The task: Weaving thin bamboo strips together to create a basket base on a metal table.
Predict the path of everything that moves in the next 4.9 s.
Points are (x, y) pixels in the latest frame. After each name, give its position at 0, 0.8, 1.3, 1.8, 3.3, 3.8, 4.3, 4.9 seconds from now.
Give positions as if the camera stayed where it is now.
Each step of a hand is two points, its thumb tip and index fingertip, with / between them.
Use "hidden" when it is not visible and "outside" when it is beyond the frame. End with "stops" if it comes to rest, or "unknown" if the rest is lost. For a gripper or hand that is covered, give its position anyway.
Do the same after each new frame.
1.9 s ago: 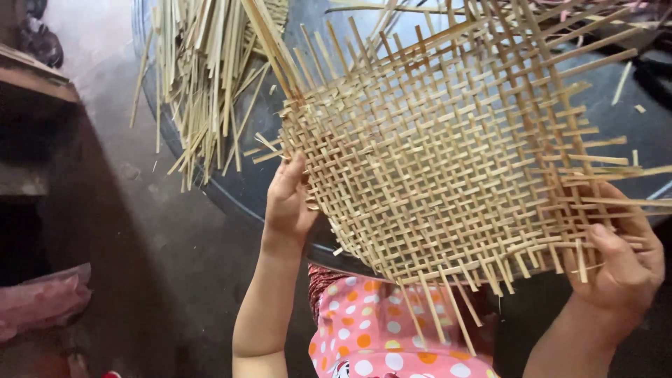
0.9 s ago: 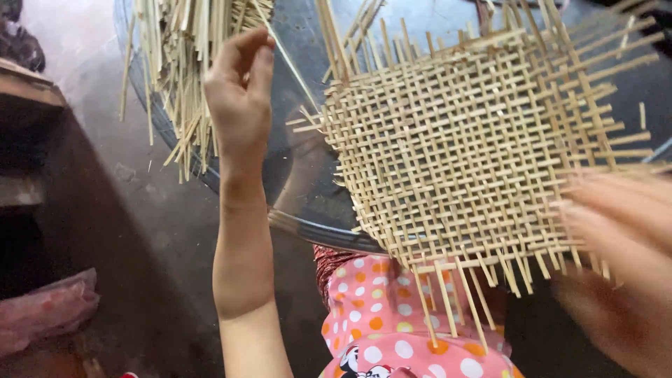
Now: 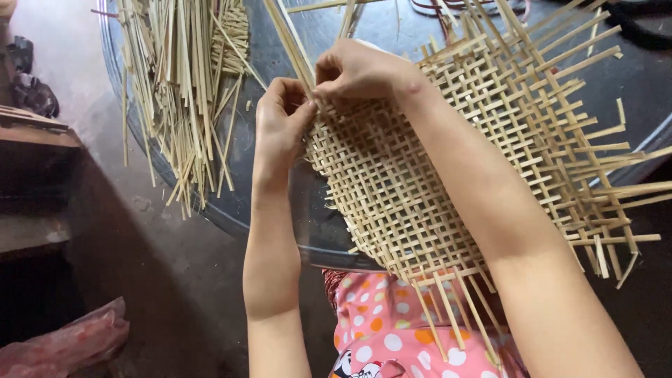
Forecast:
woven bamboo basket base: (436, 163) (427, 168) (421, 174) (420, 172) (426, 170) (432, 167) (434, 166) (441, 165)
left hand: (318, 99)/(308, 95) (306, 108)/(314, 102) (310, 96)/(289, 131) (314, 102)/(295, 130) (316, 103)/(305, 117) (325, 98)/(326, 87) (320, 108)/(320, 105) (325, 115)/(330, 109)
right hand: (319, 93)/(325, 99) (316, 77)/(329, 81) (332, 93)/(344, 97) (339, 98)/(349, 101) (341, 96)/(342, 95) (338, 86)/(342, 82) (310, 69)/(296, 44) (307, 57)/(298, 29)

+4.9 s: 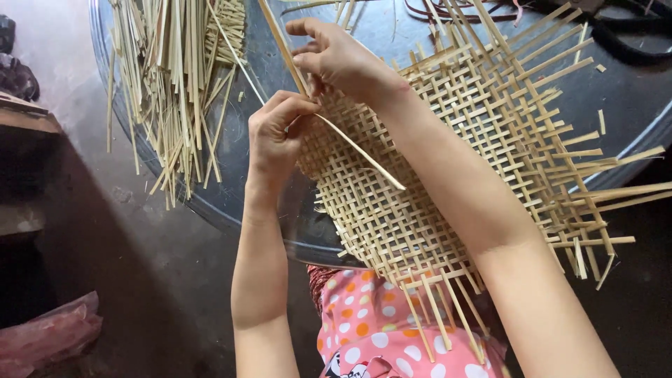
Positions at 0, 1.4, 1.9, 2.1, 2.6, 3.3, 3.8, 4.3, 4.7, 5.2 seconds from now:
woven bamboo basket base: (428, 166) (416, 168) (414, 166) (416, 166) (416, 169) (414, 164) (411, 166) (415, 165) (414, 166) (409, 165)
left hand: (314, 117)/(319, 112) (314, 93)/(318, 92) (300, 102)/(293, 106) (300, 105)/(293, 117) (300, 107)/(290, 117) (309, 90)/(310, 88) (324, 100)/(324, 97) (292, 85)/(298, 84) (312, 98)/(320, 83) (313, 98)/(316, 94)
right hand: (295, 60)/(286, 32) (314, 80)/(307, 88) (332, 81)/(326, 90) (324, 101)/(320, 103) (336, 97)/(326, 108) (336, 96)/(322, 81) (343, 66)/(326, 64) (374, 62)/(366, 82) (365, 69)/(350, 75) unknown

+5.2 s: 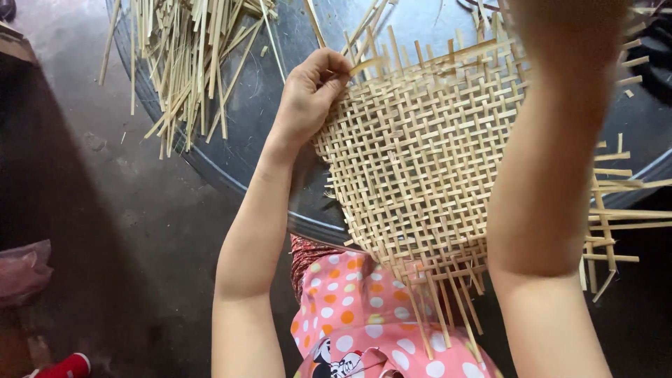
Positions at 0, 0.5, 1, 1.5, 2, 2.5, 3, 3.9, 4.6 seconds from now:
woven bamboo basket base: (439, 164) (444, 163) (447, 161) (449, 158) (444, 168) (448, 176) stops
left hand: (345, 78)/(351, 74) (346, 76)/(347, 74) (337, 89)/(353, 80) (343, 94)/(356, 83) (344, 77)/(347, 77) (346, 74)/(349, 73) (353, 78)/(351, 70) (370, 97)/(359, 87) (373, 93)/(361, 83)

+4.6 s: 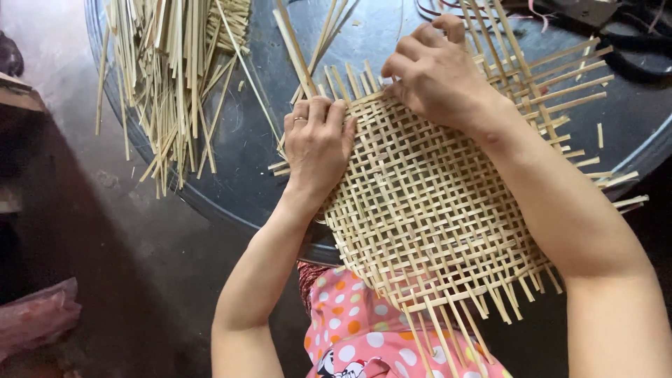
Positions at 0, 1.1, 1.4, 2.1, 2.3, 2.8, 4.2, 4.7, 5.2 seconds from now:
left hand: (355, 118)/(343, 110) (367, 107)/(358, 103) (371, 107)/(362, 104) (370, 95)/(363, 98) (369, 95)/(362, 98) (372, 100)/(366, 103) (367, 115)/(364, 114) (395, 96)/(386, 94) (367, 104)/(371, 103)
right hand: (383, 88)/(390, 73) (399, 53)/(420, 9) (372, 87)/(371, 73) (381, 80)/(381, 75) (387, 81)/(378, 78) (389, 88)/(378, 84) (405, 87)/(385, 76) (472, 58)/(452, 51) (416, 5)/(389, 28)

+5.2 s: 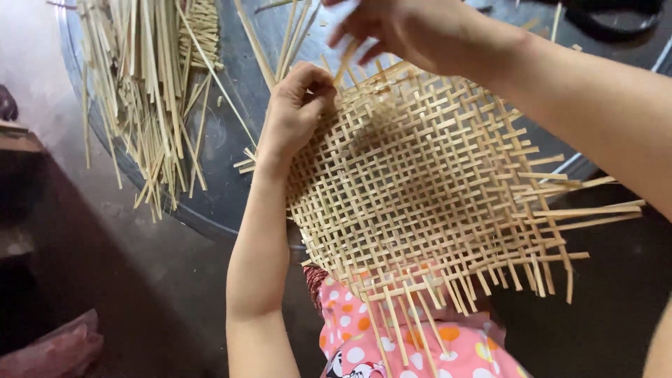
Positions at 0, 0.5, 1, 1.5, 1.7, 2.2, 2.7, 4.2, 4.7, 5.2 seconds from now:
left hand: (331, 91)/(332, 91) (334, 85)/(335, 82) (333, 73)/(333, 74) (339, 83)/(342, 75) (338, 83)/(344, 75) (358, 106)/(343, 69) (360, 104)/(343, 87) (359, 78)/(363, 75) stops
right hand: outside/(334, 13) (344, 61)/(348, 62) (348, 66)/(347, 69) (358, 67)/(337, 49) (369, 43)/(372, 50) (391, 28)/(386, 33) (377, 76)/(365, 71) (382, 71)/(370, 62) (384, 67)/(372, 67) (377, 74)/(363, 76)

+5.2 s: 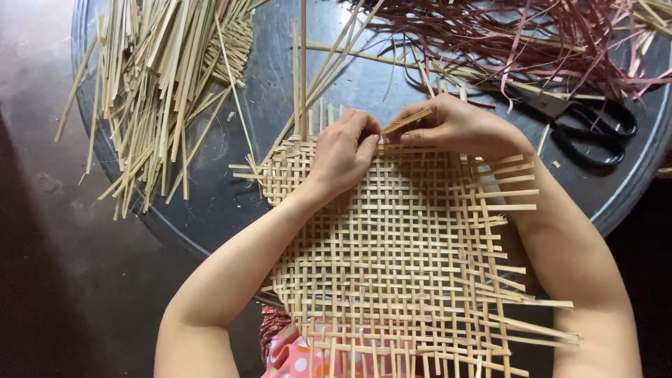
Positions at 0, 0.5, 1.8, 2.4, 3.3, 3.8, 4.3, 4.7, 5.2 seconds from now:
left hand: (374, 137)/(378, 134) (375, 138)/(378, 134) (394, 154)/(391, 148) (391, 142)/(394, 136) (392, 142)/(395, 139) (397, 141)/(393, 138) (415, 140)/(413, 140) (409, 143)/(405, 138) (404, 143)/(402, 139)
right hand: (393, 143)/(380, 139) (398, 143)/(387, 142) (418, 147)/(401, 135) (426, 146)/(401, 126) (426, 144)/(424, 148) (432, 120)/(417, 116) (419, 119)/(409, 116) (414, 128)/(404, 128) (417, 129)/(408, 128)

